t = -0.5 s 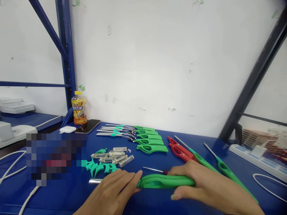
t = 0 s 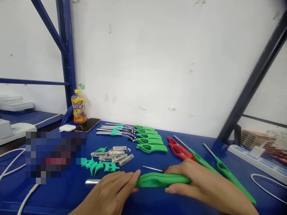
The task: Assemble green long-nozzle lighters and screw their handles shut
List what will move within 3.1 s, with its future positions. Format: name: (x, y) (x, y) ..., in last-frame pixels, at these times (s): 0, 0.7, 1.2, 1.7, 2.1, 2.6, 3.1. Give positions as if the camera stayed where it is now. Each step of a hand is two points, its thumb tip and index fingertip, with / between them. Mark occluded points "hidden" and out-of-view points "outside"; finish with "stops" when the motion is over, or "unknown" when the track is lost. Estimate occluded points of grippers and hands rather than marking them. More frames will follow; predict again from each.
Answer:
green long-nozzle lighter: (147, 180) (143, 180) (153, 187) (152, 190) (148, 193) (144, 189) (141, 182)
left hand: (132, 187)/(142, 174) (124, 181)/(140, 174) (141, 193)/(145, 176) (136, 195)/(133, 205) (127, 198)/(136, 200) (130, 201)/(134, 186) (130, 194)/(134, 181)
right hand: (165, 194)/(167, 191) (161, 187)/(164, 188) (173, 193)/(176, 199) (172, 212)/(175, 201) (168, 205)/(172, 205) (159, 184)/(166, 191) (159, 172)/(164, 174)

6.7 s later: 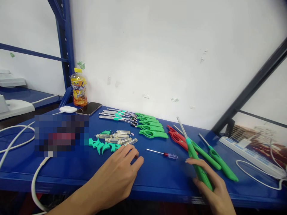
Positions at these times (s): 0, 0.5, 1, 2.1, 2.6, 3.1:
green long-nozzle lighter: (194, 156) (214, 159) (226, 160) (240, 157) stops
left hand: (132, 167)/(141, 164) (133, 166)/(140, 166) (129, 154)/(138, 152) unknown

